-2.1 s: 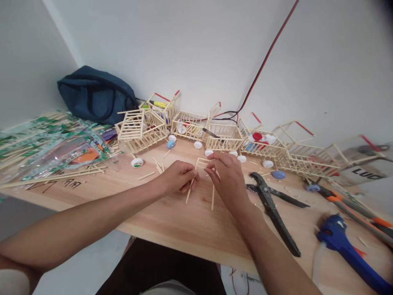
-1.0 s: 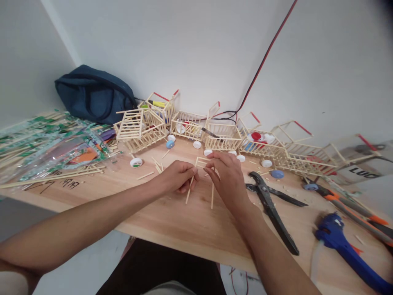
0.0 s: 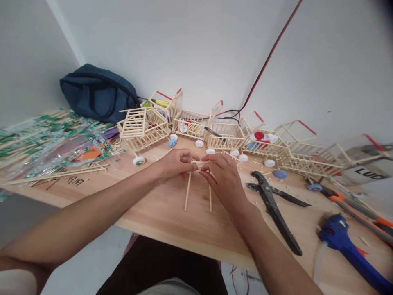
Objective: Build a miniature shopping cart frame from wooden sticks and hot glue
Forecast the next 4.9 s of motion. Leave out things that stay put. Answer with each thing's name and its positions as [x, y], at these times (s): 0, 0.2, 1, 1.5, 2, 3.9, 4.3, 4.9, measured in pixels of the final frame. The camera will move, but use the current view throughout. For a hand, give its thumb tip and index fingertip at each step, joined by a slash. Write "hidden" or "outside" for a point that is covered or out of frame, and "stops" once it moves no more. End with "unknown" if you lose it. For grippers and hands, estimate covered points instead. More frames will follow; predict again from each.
small wooden stick frame with two long legs: [199, 170] [198, 170] [195, 163] [194, 162] [192, 162] [193, 163] [191, 161] [188, 160]
blue hot glue gun: [341, 238] [341, 238] [341, 238] [341, 238] [341, 238] hidden [325, 214] [233, 189]

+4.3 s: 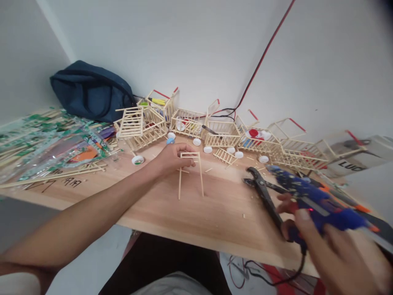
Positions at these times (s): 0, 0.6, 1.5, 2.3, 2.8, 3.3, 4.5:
blue hot glue gun: [313, 203] [228, 184] [224, 185] stops
right hand: [282, 207]/[275, 211] [216, 191]/[213, 194] [212, 191]/[212, 194] [211, 191]/[212, 193] [212, 191]/[213, 193] [212, 190]/[213, 191] [210, 191]/[214, 190]

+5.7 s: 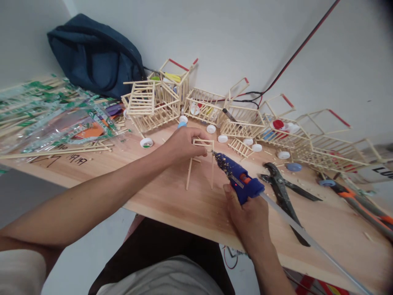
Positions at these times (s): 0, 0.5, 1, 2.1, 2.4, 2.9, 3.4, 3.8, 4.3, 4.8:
small wooden stick frame with two long legs: [203, 147] [202, 146] [203, 146] [202, 144] [203, 143] [205, 142] stops
blue hot glue gun: [240, 179] [239, 179] [239, 180] [292, 192] [356, 217] [358, 231] [383, 241] stops
left hand: [206, 152]/[210, 146] [207, 152]/[210, 145] [206, 152]/[209, 145] [207, 151]/[210, 143] [211, 150]/[211, 140] [212, 147]/[212, 138] stops
right hand: [225, 183]/[226, 181] [224, 184]/[226, 182] [224, 184]/[225, 182] [268, 196]/[270, 194] [335, 222]/[339, 222] [343, 240]/[356, 235] [362, 203]/[341, 194] [220, 156]/[213, 163] [219, 159]/[212, 167] [216, 160]/[211, 169]

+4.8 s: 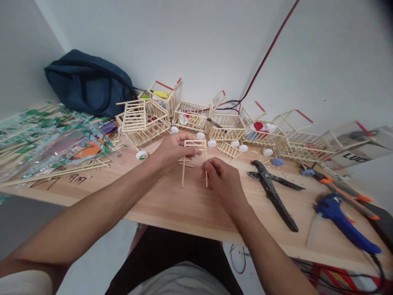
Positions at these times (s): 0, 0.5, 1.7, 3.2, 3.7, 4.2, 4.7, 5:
small wooden stick frame with two long legs: [195, 147] [195, 147] [208, 145] [208, 145] [204, 147] stops
left hand: [203, 153]/[201, 145] [203, 151]/[200, 144] [204, 152]/[203, 159] [196, 142]/[194, 140] [204, 148]/[199, 153] [202, 147]/[197, 153] stops
right hand: [206, 164]/[203, 173] [206, 164]/[202, 173] [217, 159]/[212, 167] [217, 158]/[213, 167] [212, 161]/[209, 171] stops

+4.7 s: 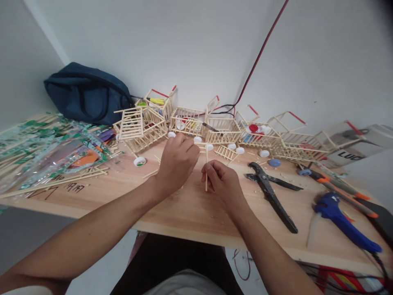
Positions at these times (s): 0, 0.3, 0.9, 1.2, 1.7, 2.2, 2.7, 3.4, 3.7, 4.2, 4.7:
left hand: [197, 152]/[194, 158] [197, 152]/[193, 158] [198, 152]/[194, 159] [191, 143]/[195, 136] [202, 156]/[196, 165] [201, 157]/[199, 164] stops
right hand: [207, 165]/[203, 176] [207, 165]/[204, 177] [206, 165]/[203, 176] [211, 162]/[208, 172] stops

